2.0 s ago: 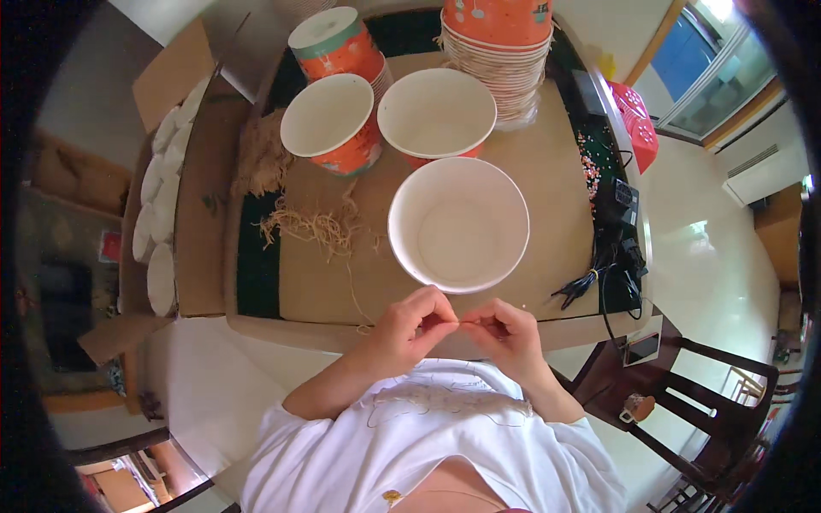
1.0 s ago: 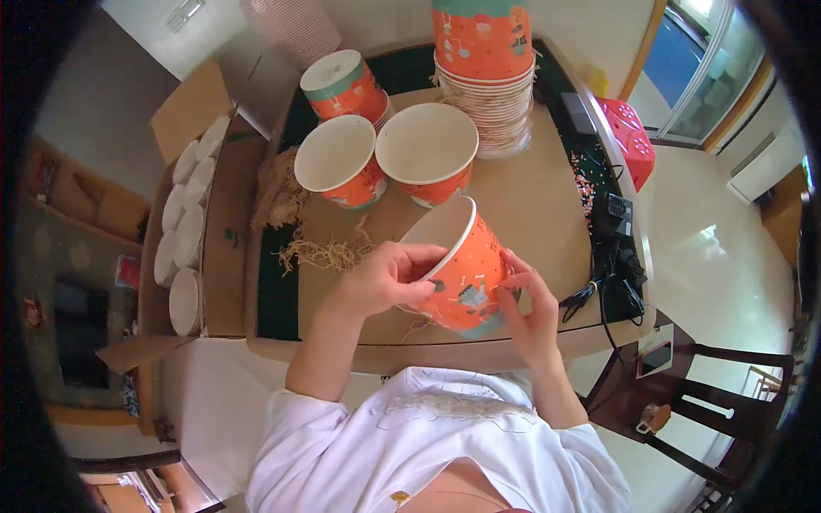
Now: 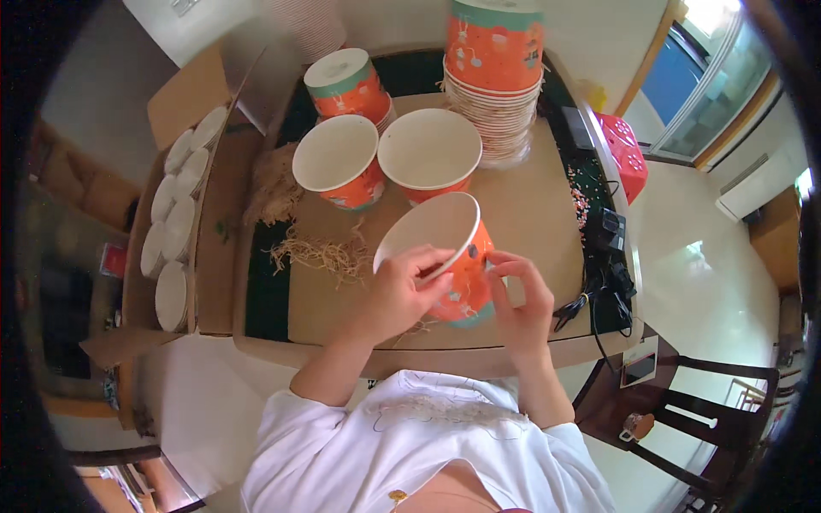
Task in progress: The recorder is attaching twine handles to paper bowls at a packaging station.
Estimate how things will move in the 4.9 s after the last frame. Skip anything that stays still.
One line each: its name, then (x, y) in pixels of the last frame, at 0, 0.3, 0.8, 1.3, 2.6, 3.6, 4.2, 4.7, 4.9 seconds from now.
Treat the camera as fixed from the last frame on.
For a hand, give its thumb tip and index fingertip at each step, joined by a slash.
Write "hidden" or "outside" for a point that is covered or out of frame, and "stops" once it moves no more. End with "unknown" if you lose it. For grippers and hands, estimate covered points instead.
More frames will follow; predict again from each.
orange paper bowl: (436, 254) (434, 254) (428, 244) (439, 246) (427, 241) (438, 254) (425, 248) (429, 232) (432, 235)
piece of twine: (430, 326) (485, 274) (475, 315) (472, 318) (459, 319) (411, 331) (419, 322) (401, 326) (403, 327)
left hand: (448, 273)/(453, 255) (459, 292)/(469, 265) (468, 289)/(479, 260) (479, 299)/(488, 286) (450, 290)/(458, 275) (473, 259)/(475, 262) (468, 252)/(465, 249) (464, 274)/(460, 271) (468, 275)/(463, 270)
right hand: (496, 277)/(500, 272) (488, 280)/(493, 274) (491, 283)/(492, 280) (491, 293)/(487, 299) (476, 291)/(478, 285) (438, 337)/(434, 327) (475, 261)/(478, 252) (477, 254)/(475, 251) (481, 261)/(479, 254)

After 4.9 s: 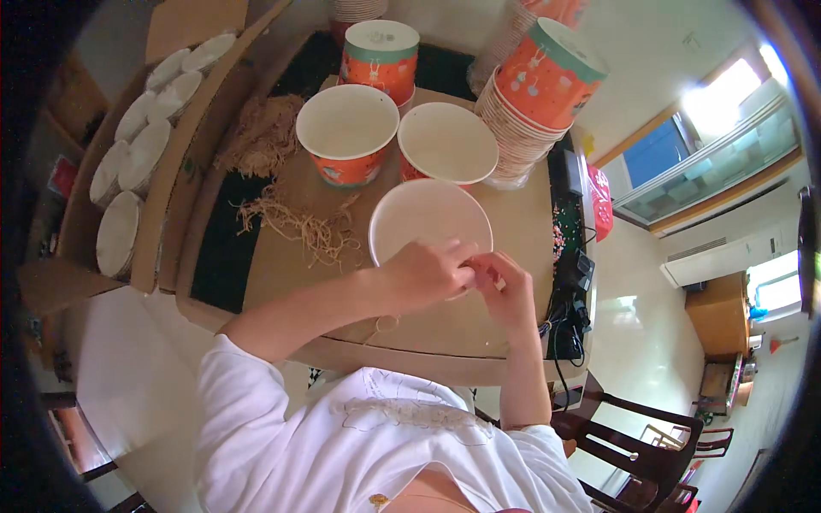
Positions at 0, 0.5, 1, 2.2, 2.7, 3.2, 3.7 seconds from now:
orange paper bowl: (430, 235) (409, 263) (407, 263) (399, 264) (397, 262) (401, 258) (400, 265)
piece of twine: (384, 323) (419, 321) (421, 320) (452, 289) (450, 275) (451, 283) hidden
left hand: (462, 283)/(459, 277) (465, 280)/(467, 289) (462, 279)/(462, 287) (453, 288)/(450, 287) (444, 271)/(441, 269) (445, 279)/(448, 269) (458, 297)/(452, 295)
right hand: (475, 272)/(474, 265) (474, 291)/(478, 292) (471, 298)/(471, 282) (459, 292)/(465, 288) (453, 293)/(457, 284) (459, 290)/(464, 282) (457, 310)/(459, 299)

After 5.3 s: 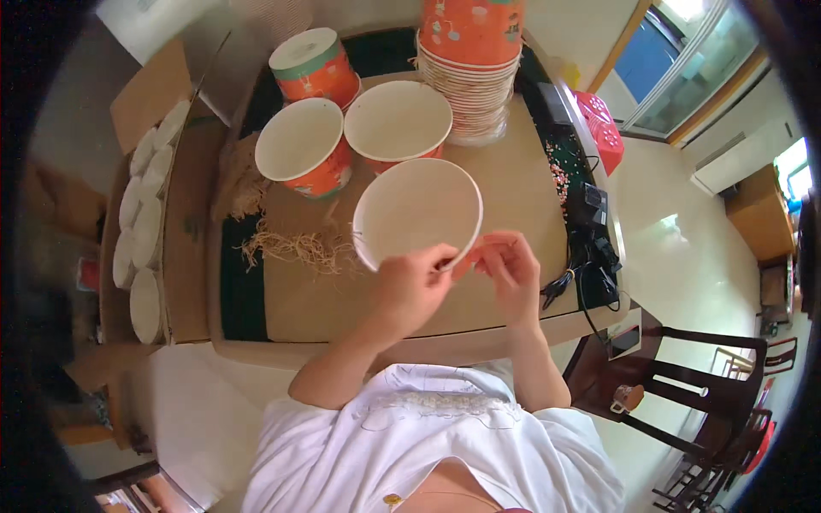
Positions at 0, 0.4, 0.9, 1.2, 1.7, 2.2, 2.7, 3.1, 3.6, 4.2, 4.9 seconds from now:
orange paper bowl: (418, 221) (421, 247) (419, 237) (414, 244) (414, 232) (418, 231) (418, 236) (425, 239) stops
piece of twine: (355, 240) (437, 279) (424, 283) (396, 278) (346, 268) (348, 271) (357, 296) (362, 299) (361, 300) (351, 270) (352, 275)
left hand: (455, 272)/(454, 258) (427, 267)/(430, 261) (422, 264)/(426, 245) (424, 269)/(429, 244) (436, 266)/(433, 258) (446, 269)/(444, 255) (466, 280)/(467, 258) (475, 288)/(472, 281) (473, 287)/(462, 283) (445, 274)/(453, 250) (455, 279)/(460, 256)
right hand: (488, 251)/(484, 242) (456, 276)/(454, 269) (441, 284)/(442, 279) (446, 284)/(446, 277) (450, 287)/(451, 280) (460, 293)/(459, 291) (487, 276)/(494, 270) (480, 297)/(487, 286) (478, 291)/(478, 287) (465, 269)/(473, 263) (468, 268)/(478, 263)

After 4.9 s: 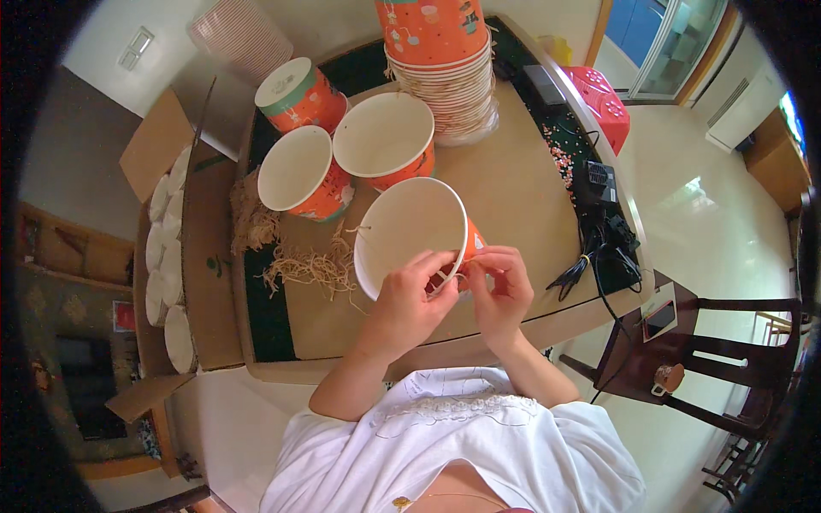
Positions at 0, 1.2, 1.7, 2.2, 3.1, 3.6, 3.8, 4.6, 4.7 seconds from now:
piece of twine: (354, 289) (473, 237) (472, 232) (472, 228) (478, 234) (469, 238) (467, 232) stops
left hand: (453, 281)/(457, 257) (455, 243)/(450, 234) (475, 246)/(468, 241) (469, 226)/(475, 237) (466, 236)/(469, 238) (459, 232)/(460, 233) (459, 232)/(458, 233) (452, 223)/(452, 224) (451, 221)/(451, 222)
right hand: (469, 268)/(477, 261) (479, 233)/(474, 225) (484, 215)/(482, 215) (482, 236)/(476, 224) (481, 239)/(484, 233) (473, 242)/(476, 234) (474, 242)/(475, 234) (473, 245)/(475, 243) (474, 245)/(475, 243)

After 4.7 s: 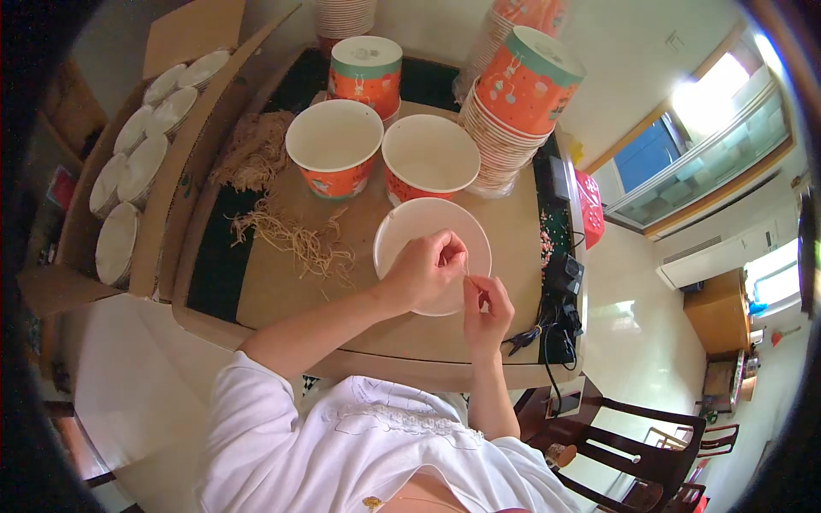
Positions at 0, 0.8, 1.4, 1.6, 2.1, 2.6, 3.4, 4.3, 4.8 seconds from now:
orange paper bowl: (431, 255) (421, 280) (430, 298) (424, 320) (418, 335) (423, 338) (569, 12) (524, 88) (524, 88)
orange paper bowl: (430, 158) (430, 158) (430, 158) (430, 158) (430, 158) (430, 158) (430, 158) (431, 160) (444, 216)
piece of twine: (467, 269) (331, 290) (348, 303) (432, 265) (476, 305) (482, 334) hidden hidden hidden
left hand: (463, 256)/(460, 257) (480, 291)/(478, 288) (397, 246)/(396, 235) (398, 266)/(397, 270) (401, 281)/(401, 290) (398, 285)/(406, 297) (560, 26)/outside (406, 167)/(411, 145) (353, 307)/(348, 306)
right hand: (468, 283)/(470, 282) (478, 298)/(481, 291) (486, 255)/(488, 249) (473, 265)/(466, 277) (457, 297)/(450, 297) (455, 312)/(448, 312) (613, 37)/(606, 23) (453, 206)/(446, 183) (446, 270)/(445, 249)

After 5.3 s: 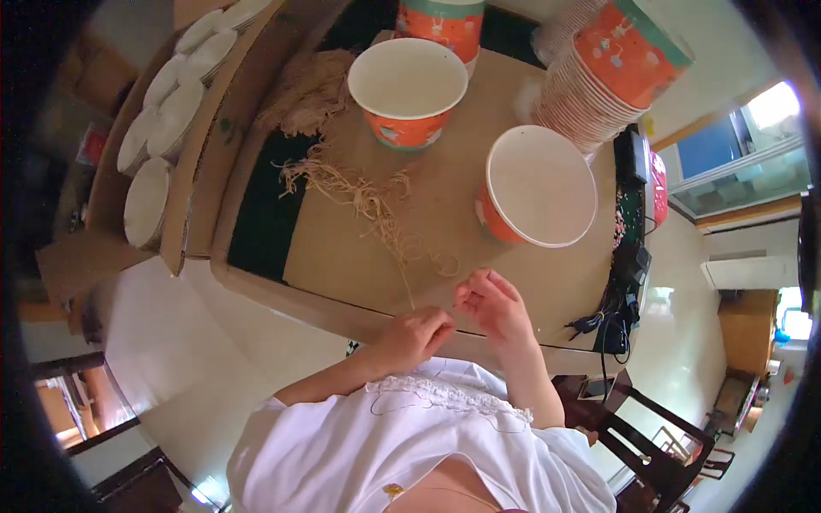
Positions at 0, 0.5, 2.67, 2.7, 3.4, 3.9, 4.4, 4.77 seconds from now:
orange paper bowl: (536, 187) (536, 187) (536, 187) (536, 187) (542, 188) (528, 183) (527, 203) (508, 183)
piece of twine: (408, 287) (442, 266) (450, 264) (451, 262) (504, 313) (525, 314) (521, 327) (527, 314)
left hand: (451, 334)/(447, 326) (363, 250)/(361, 245) (466, 299)/(462, 298) (468, 295)/(463, 296) (505, 219)/(524, 212) (533, 218)/(549, 205) (533, 202)/(541, 191) (518, 222)/(533, 201)
right hand: (477, 282)/(468, 286) (567, 288)/(564, 292) (484, 305)/(489, 277) (482, 304)/(487, 279) (514, 272)/(517, 268) (552, 235)/(558, 233) (521, 246)/(532, 245) (547, 231)/(554, 228)

